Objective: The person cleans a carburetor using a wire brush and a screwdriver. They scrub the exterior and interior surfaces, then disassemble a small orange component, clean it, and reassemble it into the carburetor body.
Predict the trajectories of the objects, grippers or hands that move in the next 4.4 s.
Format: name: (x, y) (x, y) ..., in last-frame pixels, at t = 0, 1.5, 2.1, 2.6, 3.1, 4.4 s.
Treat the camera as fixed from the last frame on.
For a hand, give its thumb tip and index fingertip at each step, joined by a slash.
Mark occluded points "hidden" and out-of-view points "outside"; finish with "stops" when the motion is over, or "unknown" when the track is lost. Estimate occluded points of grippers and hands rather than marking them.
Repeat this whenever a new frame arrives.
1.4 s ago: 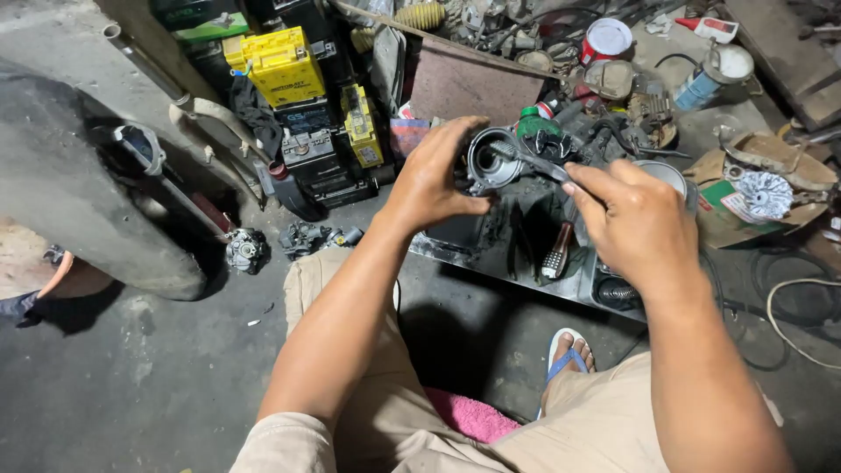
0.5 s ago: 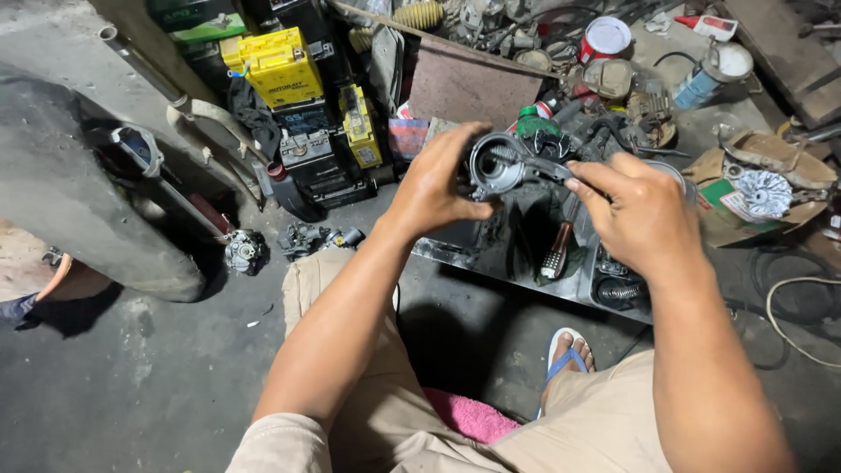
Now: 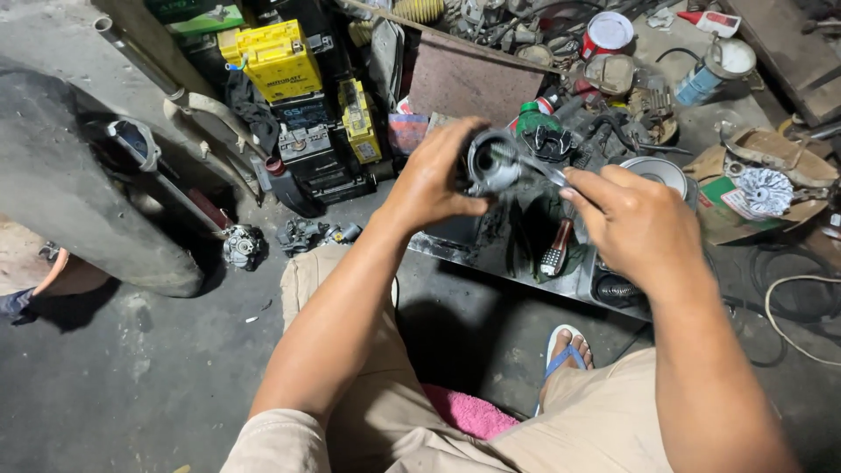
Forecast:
silver metal carburetor: (494, 163) (506, 198) (487, 148) (498, 169) (475, 126) (492, 133)
small gray-handled wire brush: (543, 168) (563, 183) (537, 160) (546, 174) (535, 159) (544, 132)
left hand: (488, 207)/(481, 123) (494, 246)/(507, 159) (498, 196)/(474, 110) (498, 217)/(491, 131) (486, 173)/(453, 90) (505, 175)/(474, 102)
right hand: (571, 194)/(568, 175) (576, 185)/(575, 178) (562, 190)/(561, 174) (566, 186)/(563, 170) (549, 187)/(556, 177) (569, 167)/(562, 150)

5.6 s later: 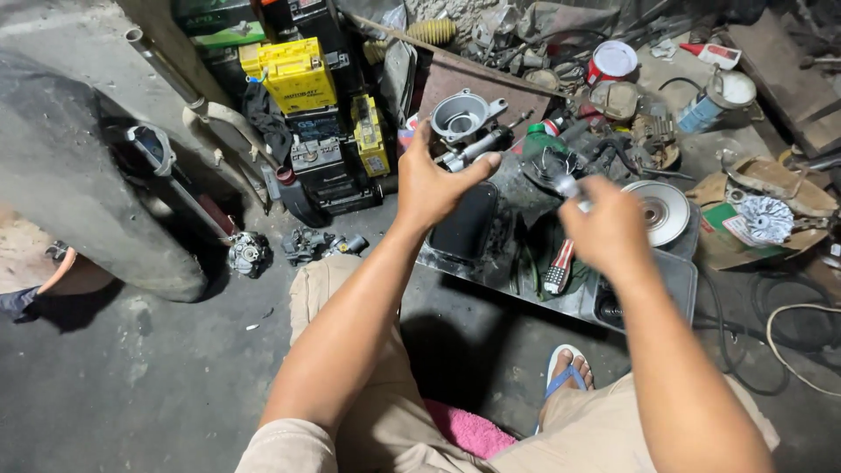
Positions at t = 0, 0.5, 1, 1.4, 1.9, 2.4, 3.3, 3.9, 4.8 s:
silver metal carburetor: (465, 129) (458, 127) (465, 135) (461, 139) (481, 155) (482, 154) (478, 151) (468, 152) (486, 153)
small gray-handled wire brush: (568, 185) (509, 240) (518, 226) (569, 202) (596, 191) (592, 194) (557, 183) (537, 174) (536, 178)
left hand: (495, 161)/(449, 118) (470, 132)/(456, 137) (475, 136)/(462, 145) (464, 134)/(448, 141) (482, 146)/(467, 157) (484, 149)/(467, 160) (484, 148)/(457, 158) (502, 167)/(443, 144) (487, 204)/(462, 127)
right hand: (572, 202)/(573, 192) (512, 253)/(513, 244) (529, 239)/(532, 226) (567, 199)/(573, 199) (595, 168)/(603, 170) (583, 175)/(597, 176) (572, 180)/(577, 181) (551, 185)/(558, 187) (550, 203)/(558, 201)

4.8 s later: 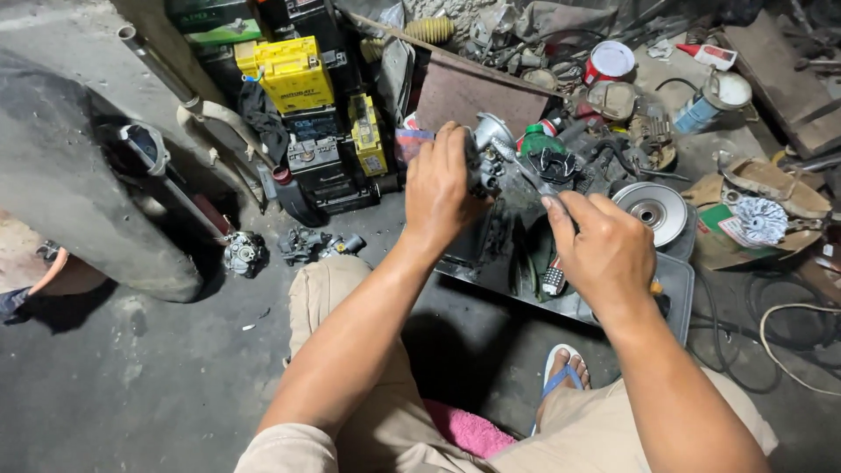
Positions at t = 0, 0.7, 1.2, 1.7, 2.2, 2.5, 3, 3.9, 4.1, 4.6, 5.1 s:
silver metal carburetor: (485, 155) (476, 149) (499, 166) (502, 172) (481, 161) (481, 162) (498, 180) (497, 181) (510, 189) (510, 186) (506, 173)
small gray-handled wire brush: (536, 181) (542, 183) (550, 187) (549, 191) (536, 185) (531, 185) (540, 183) (547, 189) (541, 198) (546, 193) (553, 192)
left hand: (485, 206)/(461, 129) (494, 187)/(449, 125) (477, 170)/(485, 148) (477, 176)/(485, 155) (495, 203)/(457, 140) (504, 197)/(459, 142) (502, 227)/(476, 144) (494, 227)/(482, 143) (501, 238)/(493, 147) (502, 238)/(494, 133) (510, 230)/(461, 122)
right hand: (550, 206)/(557, 204) (553, 206)/(565, 203) (561, 211)/(579, 211) (562, 216)/(576, 214) (550, 206)/(560, 204) (548, 204)/(552, 202) (562, 207)/(564, 203) (569, 209)/(579, 203) (550, 213)/(558, 208) (560, 211)/(571, 203) (579, 211)/(592, 205)

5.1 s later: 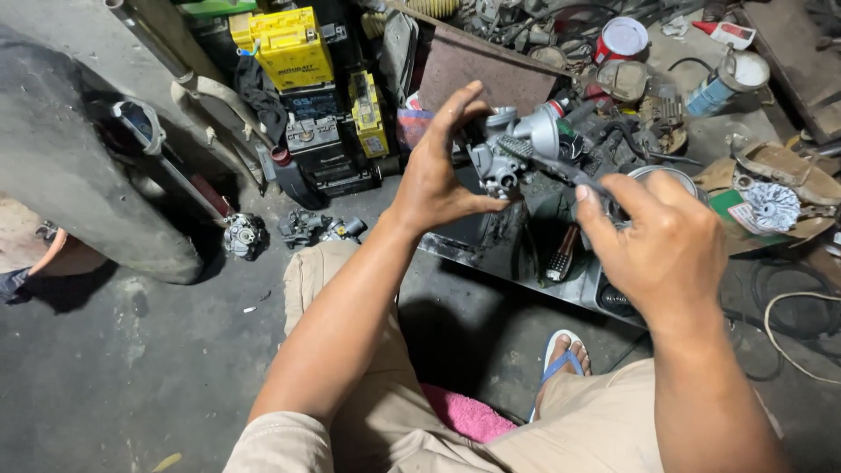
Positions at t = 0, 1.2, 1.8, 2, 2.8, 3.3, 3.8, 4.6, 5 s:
silver metal carburetor: (513, 150) (520, 153) (529, 157) (528, 157) (521, 158) (505, 147) (507, 138) (513, 137) (499, 127)
small gray-handled wire brush: (561, 171) (570, 171) (576, 179) (556, 178) (567, 175) (588, 154) (585, 163) (577, 165) (566, 151)
left hand: (515, 210)/(466, 94) (514, 209)/(493, 115) (518, 216)/(488, 102) (522, 216)/(490, 99) (522, 211)/(495, 118) (521, 196)/(484, 105) (515, 194)/(477, 104) (518, 194)/(486, 105) (518, 177)/(467, 98)
right hand: (589, 191)/(602, 184) (593, 191)/(609, 183) (599, 202)/(616, 196) (577, 201)/(592, 198) (592, 195)/(606, 185) (610, 177)/(624, 174) (606, 185)/(621, 180) (592, 186)/(607, 176) (585, 182)/(594, 176)

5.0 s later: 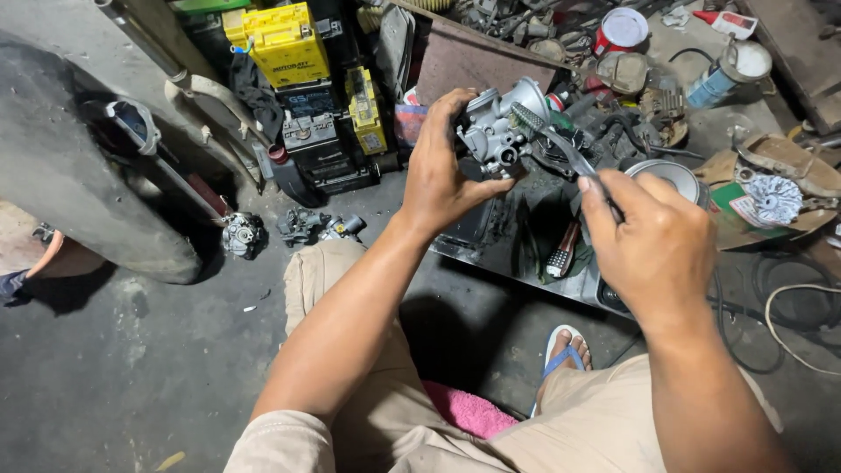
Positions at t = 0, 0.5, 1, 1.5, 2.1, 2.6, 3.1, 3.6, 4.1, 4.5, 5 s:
silver metal carburetor: (501, 127) (482, 121) (480, 117) (451, 106) (460, 112) (464, 109) (481, 117) (480, 129) (486, 136) (484, 141) (448, 127)
small gray-handled wire brush: (569, 151) (561, 153) (564, 161) (544, 169) (538, 167) (583, 135) (561, 147) (569, 132) (551, 152) (545, 153) (564, 142)
left hand: (520, 178)/(468, 99) (513, 164)/(445, 93) (514, 162)/(455, 90) (489, 149)/(412, 99) (508, 154)/(428, 107) (488, 134)/(443, 111) (471, 130)/(467, 112) (450, 118)/(471, 118) (462, 120)/(483, 129) (445, 116)/(505, 146) (398, 108)/(474, 131)
right hand: (588, 182)/(598, 177) (586, 187)/(596, 178) (590, 192)/(597, 180) (565, 199)/(569, 186) (558, 193)/(557, 193) (604, 169)/(606, 164) (580, 170)/(584, 159) (592, 165)/(593, 156) (571, 171)/(572, 165) (562, 172)/(562, 169) (578, 166)/(582, 158)

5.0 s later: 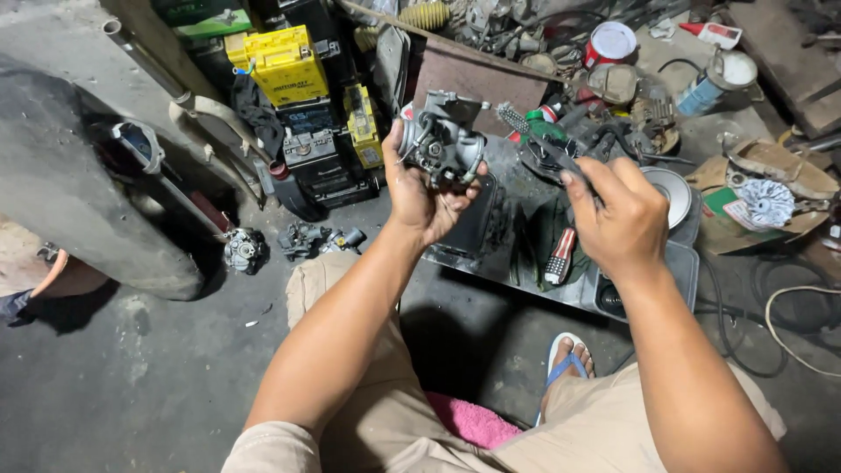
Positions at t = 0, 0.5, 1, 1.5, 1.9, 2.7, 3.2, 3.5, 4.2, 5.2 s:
silver metal carburetor: (443, 141) (458, 151) (475, 159) (458, 149) (450, 141) (459, 152) (453, 151) (441, 145) (439, 131) (486, 141)
small gray-handled wire brush: (556, 152) (528, 189) (526, 172) (519, 178) (521, 187) (517, 190) (512, 189) (514, 209) (550, 188) (482, 247)
left hand: (394, 124)/(468, 144) (411, 126)/(483, 155) (435, 135)/(496, 161) (414, 131)/(483, 158) (404, 126)/(476, 147) (421, 145)/(482, 153) (411, 140)/(481, 165) (406, 140)/(475, 155) (389, 133)/(462, 147) (452, 110)/(500, 136)
right hand: (570, 175)/(574, 167) (542, 204)/(547, 198) (536, 198)/(542, 194) (530, 203)/(536, 197) (533, 208)/(541, 202) (528, 211)/(533, 204) (527, 217)/(528, 206) (534, 237)/(534, 226) (564, 210)/(564, 202) (493, 254)/(494, 251)

